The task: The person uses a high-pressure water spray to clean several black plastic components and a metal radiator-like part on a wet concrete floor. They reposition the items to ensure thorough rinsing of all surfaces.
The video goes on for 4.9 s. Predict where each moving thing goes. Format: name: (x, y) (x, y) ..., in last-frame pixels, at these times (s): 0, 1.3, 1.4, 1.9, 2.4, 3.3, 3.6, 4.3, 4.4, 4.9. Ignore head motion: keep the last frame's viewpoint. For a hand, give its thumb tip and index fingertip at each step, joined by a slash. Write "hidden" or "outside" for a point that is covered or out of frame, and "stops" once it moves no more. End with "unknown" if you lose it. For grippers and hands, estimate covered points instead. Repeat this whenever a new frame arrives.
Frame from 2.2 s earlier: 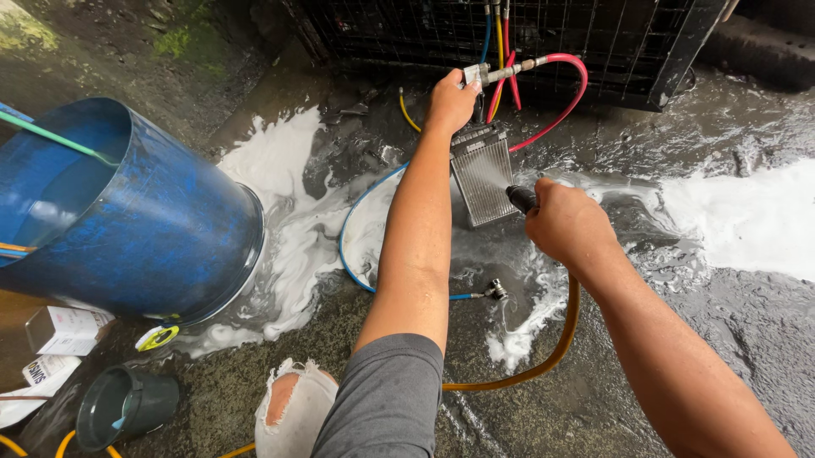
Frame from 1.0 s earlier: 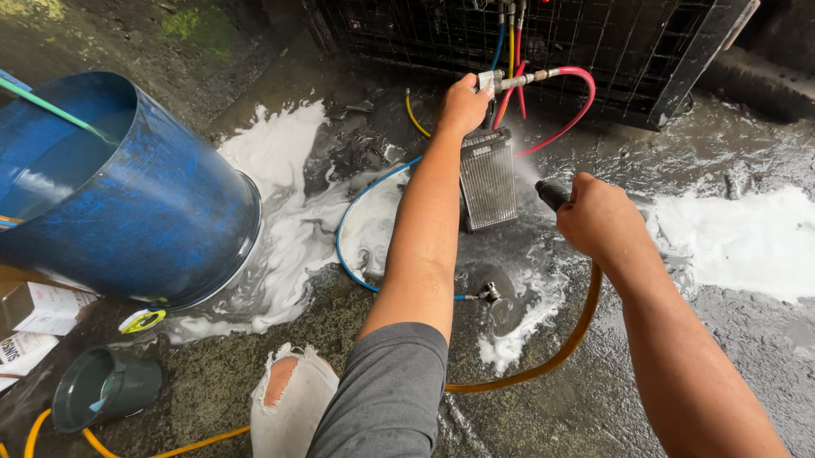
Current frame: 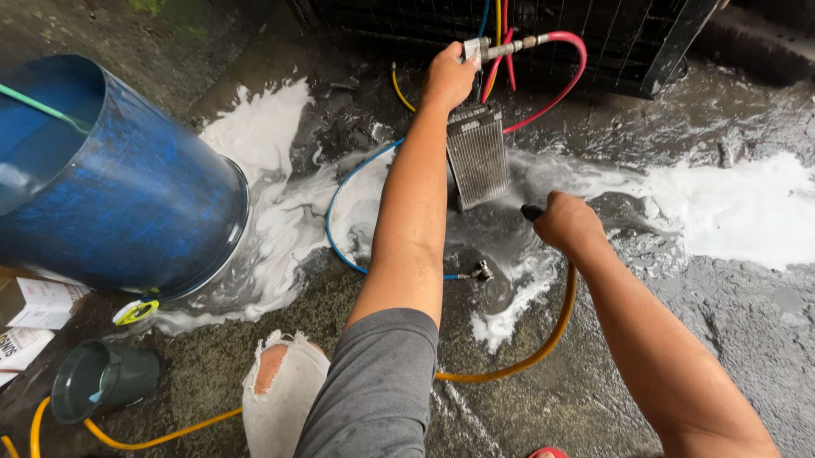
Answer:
black spray nozzle with yellow hose: (534, 214) (511, 170) (503, 178) (494, 181) (504, 209) (510, 229) (516, 234) stops
left hand: (477, 57)/(470, 53) (468, 56)/(467, 59) (468, 56)/(466, 59) (470, 52)/(470, 55) (472, 55)/(472, 56) (466, 56)/(467, 58) stops
right hand: (534, 213)/(554, 214) (529, 185)/(542, 180) (518, 191)/(531, 185) (509, 196)/(521, 192) (517, 222)/(528, 220) (521, 240)/(531, 239) (524, 244)/(534, 244) (532, 244)/(541, 245) stops

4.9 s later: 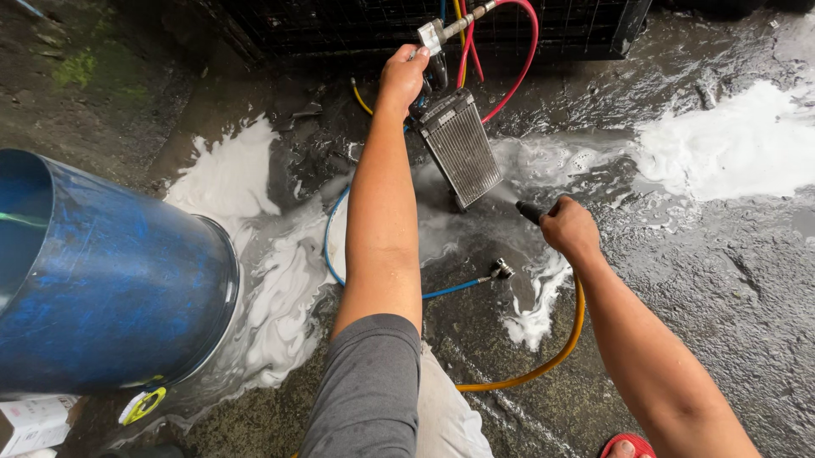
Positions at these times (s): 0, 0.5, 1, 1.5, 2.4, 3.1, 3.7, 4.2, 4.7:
finned metal evaporator core with pipes and attached red hose: (460, 149) (460, 150) (460, 150) (460, 148) (465, 154) (464, 145) (462, 142) (451, 148) (409, 164)
black spray nozzle with yellow hose: (531, 212) (526, 216) (527, 215) (511, 205) (526, 130) (588, 151) (561, 170) (561, 185) (554, 163)
left hand: (425, 49)/(425, 53) (424, 50)/(423, 52) (424, 48)/(423, 51) (426, 48)/(426, 52) (436, 51)/(435, 52) (459, 66)/(454, 40) (456, 55)/(441, 41) (408, 72)/(394, 80) (302, 157)/(300, 157)
right hand: (547, 220)/(554, 220) (545, 221)/(554, 220) (541, 223)/(550, 222) (526, 213)/(537, 211) (554, 148)/(567, 147) (605, 151)/(619, 154) (587, 174)/(591, 170) (573, 185)/(587, 185) (580, 161)/(594, 157)

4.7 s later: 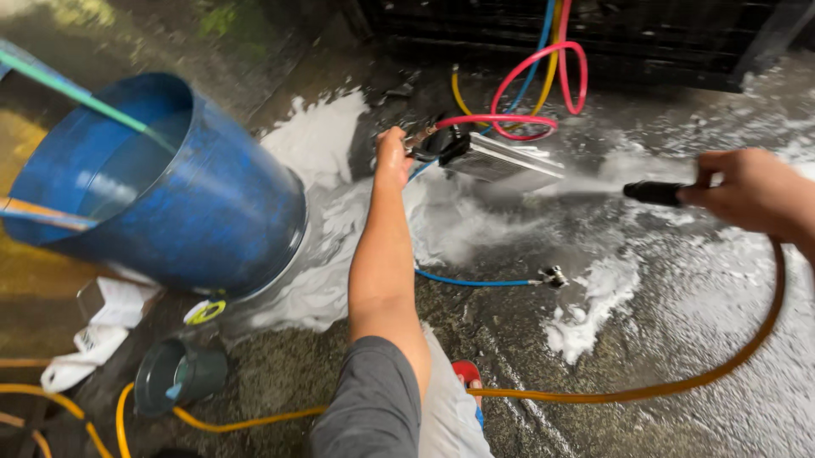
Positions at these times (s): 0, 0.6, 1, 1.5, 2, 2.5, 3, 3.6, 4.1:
finned metal evaporator core with pipes and attached red hose: (499, 162) (498, 172) (509, 172) (512, 176) (517, 174) (511, 157) (505, 157) (513, 184) (504, 205)
black spray nozzle with yellow hose: (656, 193) (532, 127) (506, 135) (503, 130) (563, 156) (529, 151) (517, 147) (617, 195) (621, 203)
left hand: (402, 131)/(400, 131) (416, 135)/(411, 118) (426, 134)/(420, 118) (429, 142)/(426, 141) (445, 132)/(441, 133) (472, 118)/(466, 119) (468, 121)/(462, 122) (430, 177)/(425, 155) (416, 234)/(408, 214)
right hand: (687, 198)/(705, 197) (575, 126)/(592, 115) (540, 131)/(552, 123) (535, 133)/(540, 123) (600, 156)/(590, 149) (547, 164)/(549, 164) (537, 160)/(536, 154) (636, 197)/(646, 194) (640, 207)/(649, 212)

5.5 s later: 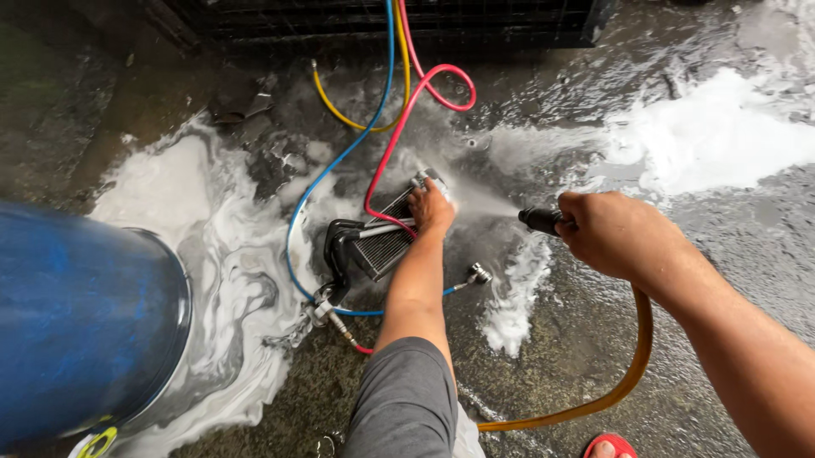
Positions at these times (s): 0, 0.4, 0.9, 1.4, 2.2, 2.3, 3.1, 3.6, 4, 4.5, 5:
finned metal evaporator core with pipes and attached red hose: (387, 238) (459, 199) (462, 206) (440, 235) stops
black spray nozzle with yellow hose: (541, 220) (573, 206) (562, 204) (493, 179) (429, 181) (430, 181) (433, 178) (436, 180) (437, 182) (443, 181) (447, 181)
left hand: (457, 203)/(424, 175) (499, 228)/(504, 186) (515, 178)/(515, 178) (486, 144)/(487, 159) (430, 142)/(431, 154) (423, 142)/(432, 159) (426, 138)/(440, 157) (435, 142)/(443, 161) (444, 148)/(444, 159) (441, 143)/(445, 165) (442, 140)/(450, 160)
right hand: (563, 225)/(573, 236) (597, 209)/(598, 213) (582, 207)/(587, 206) (497, 182)/(503, 161) (438, 184)/(433, 170) (438, 182)/(434, 168) (434, 176)/(435, 166) (443, 180)/(440, 171) (443, 181)/(440, 176) (450, 177)/(445, 172) (456, 180)/(450, 173)

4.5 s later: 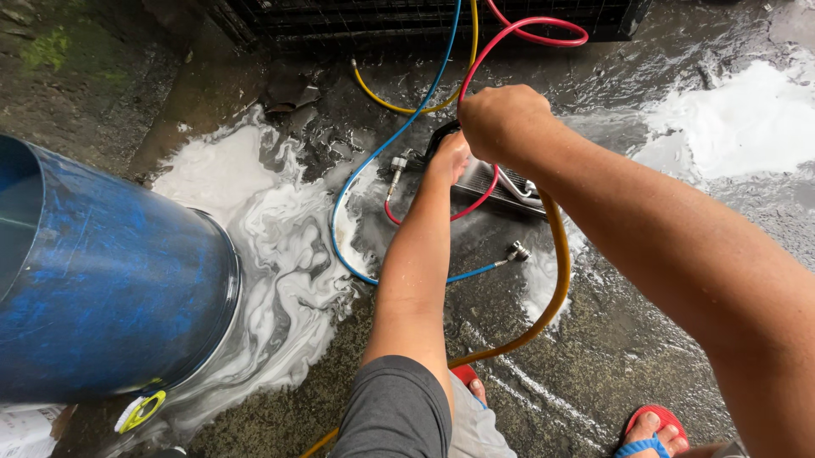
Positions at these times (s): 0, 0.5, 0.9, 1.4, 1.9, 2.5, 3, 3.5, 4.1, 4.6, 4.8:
finned metal evaporator core with pipes and attached red hose: (486, 182) (486, 182) (486, 182) (486, 182) (486, 182) (486, 182) (486, 182) (486, 182) (528, 174) (531, 148) (574, 107)
black spray nozzle with yellow hose: (488, 141) (491, 141) (492, 143) (497, 143) (499, 146) (501, 146) (503, 147) (558, 155) (663, 185) (686, 198) (682, 187)
left hand: (473, 120)/(476, 142) (474, 117)/(479, 139) (472, 116)/(476, 142) (470, 118)/(473, 142) (471, 119)/(474, 142) (472, 121)/(474, 147) (472, 121)/(473, 146) (504, 144)/(498, 157) (562, 214)/(553, 172) (547, 163)/(545, 125) (540, 113)/(519, 73)
right hand: (496, 136)/(489, 133) (500, 139)/(493, 134) (499, 140)/(489, 131) (505, 145)/(500, 140) (505, 144)/(501, 139) (511, 149)/(504, 143) (511, 141)/(508, 139) (581, 145)/(580, 142) (693, 187)/(703, 205) (749, 218)/(731, 216) (741, 232)/(754, 234)

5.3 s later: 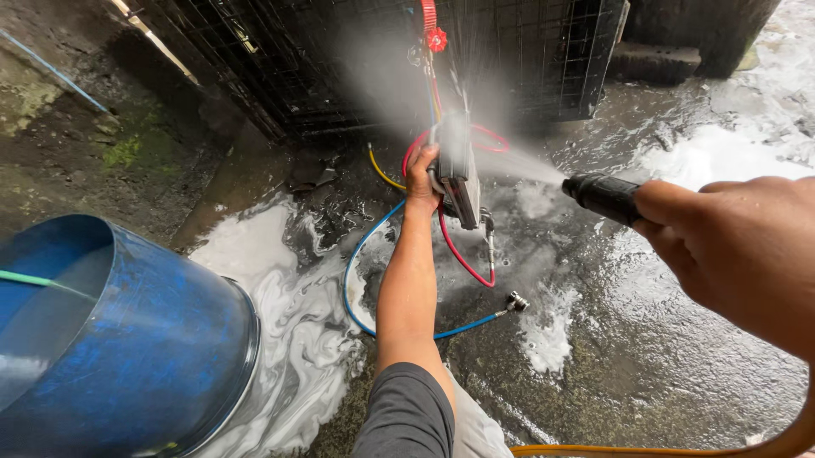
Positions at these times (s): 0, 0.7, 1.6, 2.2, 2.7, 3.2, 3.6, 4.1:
finned metal evaporator core with pipes and attached red hose: (457, 172) (444, 177) (488, 202) (487, 217) (498, 247) (496, 255) (495, 255) (478, 205)
black spray nozzle with yellow hose: (604, 197) (572, 209) (561, 201) (557, 205) (568, 231) (556, 229) (554, 235) (580, 206)
left hand: (432, 147)/(438, 132) (419, 161)/(432, 141) (505, 188)/(509, 175) (516, 204)/(516, 191) (532, 238)/(538, 238) (483, 232)/(481, 235) (473, 211)/(470, 218) (483, 173)/(469, 172)
right hand: (651, 228)/(658, 230) (602, 215)/(611, 216) (598, 198)/(595, 210) (582, 205)/(595, 216) (578, 232)/(592, 234) (573, 232)/(583, 234) (574, 237)/(577, 236) (605, 212)/(614, 217)

